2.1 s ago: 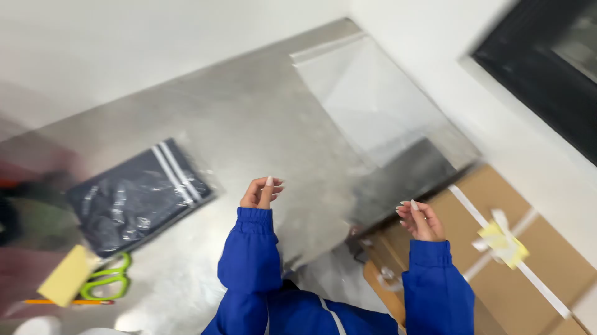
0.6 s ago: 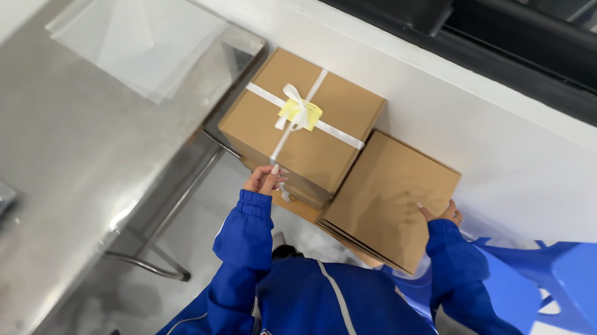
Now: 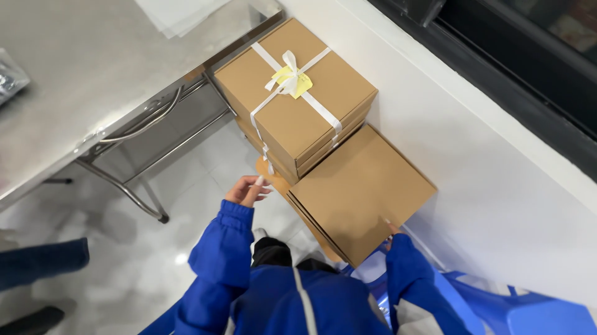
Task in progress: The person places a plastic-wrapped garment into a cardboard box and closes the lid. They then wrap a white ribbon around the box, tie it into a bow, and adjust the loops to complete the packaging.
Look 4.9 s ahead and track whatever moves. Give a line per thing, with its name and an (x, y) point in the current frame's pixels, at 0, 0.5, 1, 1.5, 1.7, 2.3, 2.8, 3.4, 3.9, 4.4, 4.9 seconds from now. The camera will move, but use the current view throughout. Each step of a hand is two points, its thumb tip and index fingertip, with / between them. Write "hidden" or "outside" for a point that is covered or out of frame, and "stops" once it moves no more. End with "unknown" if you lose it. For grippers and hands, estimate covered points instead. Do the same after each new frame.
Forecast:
plain brown cardboard box: (364, 194) (365, 190) (408, 194) (475, 54) outside (117, 41) (133, 71) (118, 33) (120, 33) (112, 20) outside
left hand: (262, 179)/(263, 180) (241, 193)/(242, 195) (272, 169)/(274, 171) (281, 130)/(267, 120) (226, 146)/(217, 130) (35, 157)/(40, 146) (16, 162)/(60, 171) (35, 75)/(65, 101) (19, 59)/(69, 87) outside/(25, 69) outside
right hand: (386, 219)/(394, 226) (397, 211)/(398, 220) (446, 219)/(477, 227) (534, 173)/(592, 163) (441, 94)/(426, 72) (178, 68)/(199, 83) (132, 75)/(171, 98) (111, 2)/(161, 45) (129, 3)/(165, 38) outside outside

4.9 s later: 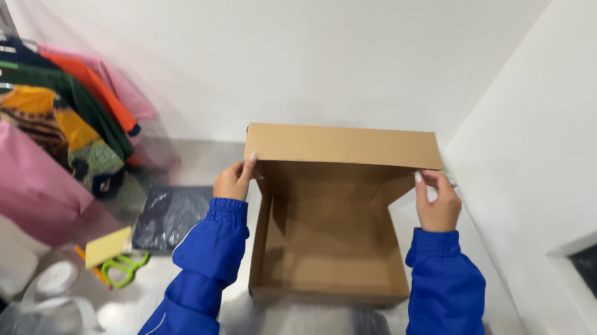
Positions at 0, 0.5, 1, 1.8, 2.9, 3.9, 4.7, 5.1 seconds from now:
plain brown cardboard box: (333, 214) (331, 190) (334, 181) (334, 181) (334, 181) (334, 181) (332, 182) (339, 182)
plastic-wrapped navy garment with white stripes: (173, 217) (173, 217) (173, 217) (205, 212) (310, 220) (329, 225) stops
left hand: (258, 156)/(257, 176) (263, 142)/(273, 148) (185, 215)/(196, 220) (189, 225)/(197, 231) (303, 220)/(292, 224) (278, 237)/(273, 240) (278, 176)/(275, 168) (275, 186)/(276, 181)
right hand: (415, 175)/(422, 172) (406, 172)/(409, 162) (292, 202)/(293, 201) (251, 234)/(257, 254) (351, 221)/(345, 224) (376, 239)/(375, 243) (398, 237)/(393, 225) (402, 234)/(401, 225)

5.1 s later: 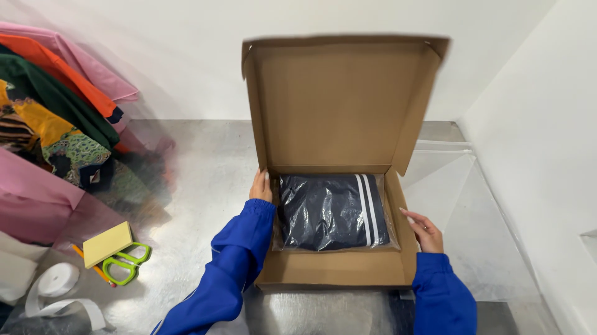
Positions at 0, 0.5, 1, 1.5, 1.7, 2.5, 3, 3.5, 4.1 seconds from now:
plain brown cardboard box: (338, 167) (342, 223) (329, 235) (328, 244) (330, 243) (316, 241) (297, 220) (298, 214) (292, 229)
left hand: (267, 173)/(268, 167) (264, 189)/(265, 190) (251, 217)/(254, 205) (262, 259)/(252, 249) (264, 258)/(256, 260) (242, 256)/(237, 262) (232, 252)/(220, 252) (236, 251)/(218, 258) (218, 251)/(212, 255)
right hand: (408, 220)/(408, 210) (443, 209)/(473, 179) (428, 296)/(409, 274) (411, 269)/(427, 248) (396, 274)/(408, 259) (361, 282)/(393, 253) (345, 272)/(363, 237) (358, 266)/(398, 246) (366, 252)/(367, 246)

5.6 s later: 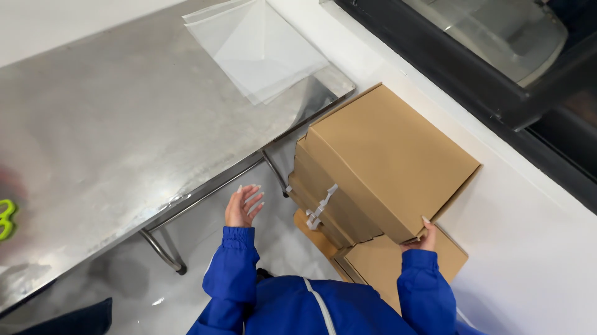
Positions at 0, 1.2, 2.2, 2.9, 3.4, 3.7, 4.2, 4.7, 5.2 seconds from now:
plain brown cardboard box: (392, 163) (176, 165) (129, 128) (139, 117) stops
roll of white ribbon: outside outside outside outside outside outside outside outside (80, 143)
left hand: (241, 188)/(250, 187) (147, 223)/(152, 240) (106, 182)/(125, 191) (45, 264)/(51, 261) outside outside outside outside (82, 137)/(85, 138)
right hand: (424, 214)/(416, 219) (297, 165)/(314, 132) (225, 138)/(217, 127) (125, 172)/(116, 171) (24, 212)/(18, 210) outside (5, 217)/outside (3, 200)/(0, 183) (172, 97)/(162, 93)

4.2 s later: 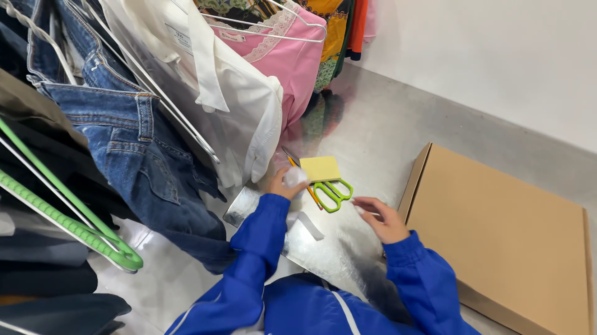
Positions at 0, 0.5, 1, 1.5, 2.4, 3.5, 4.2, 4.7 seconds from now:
roll of white ribbon: (295, 178) (369, 187) (450, 216) (450, 203) (463, 230) (400, 138) (381, 121) (389, 120)
left hand: (308, 183)/(288, 168) (349, 167)/(368, 176) (451, 215)/(440, 205) (442, 202)/(424, 187) (458, 214)/(455, 211) (378, 145)/(381, 127) (360, 136)/(360, 117) (507, 202)/(519, 171)
right hand: (358, 210)/(356, 198) (374, 206)/(382, 191) (548, 260)/(545, 248) outside (465, 228)/(465, 210) (586, 233)/(585, 234) (579, 210)/(579, 213) (544, 205)/(538, 206)

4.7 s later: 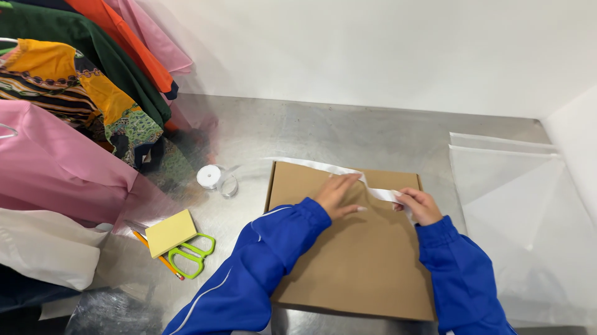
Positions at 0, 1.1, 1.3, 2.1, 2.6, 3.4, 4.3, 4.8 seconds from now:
left hand: (363, 208)/(362, 174) (339, 190)/(339, 195) (312, 167)/(311, 171) (275, 163)/(275, 163) (274, 165)/(275, 163) (251, 203)/(241, 214) (244, 209)/(248, 197) (260, 209)/(254, 215)
right hand: (396, 194)/(394, 197) (411, 196)/(405, 193) (429, 168)/(425, 169) (421, 185)/(419, 182) (424, 186)/(423, 182) (459, 220)/(465, 219) (460, 261)/(451, 231) (458, 229)/(455, 240)

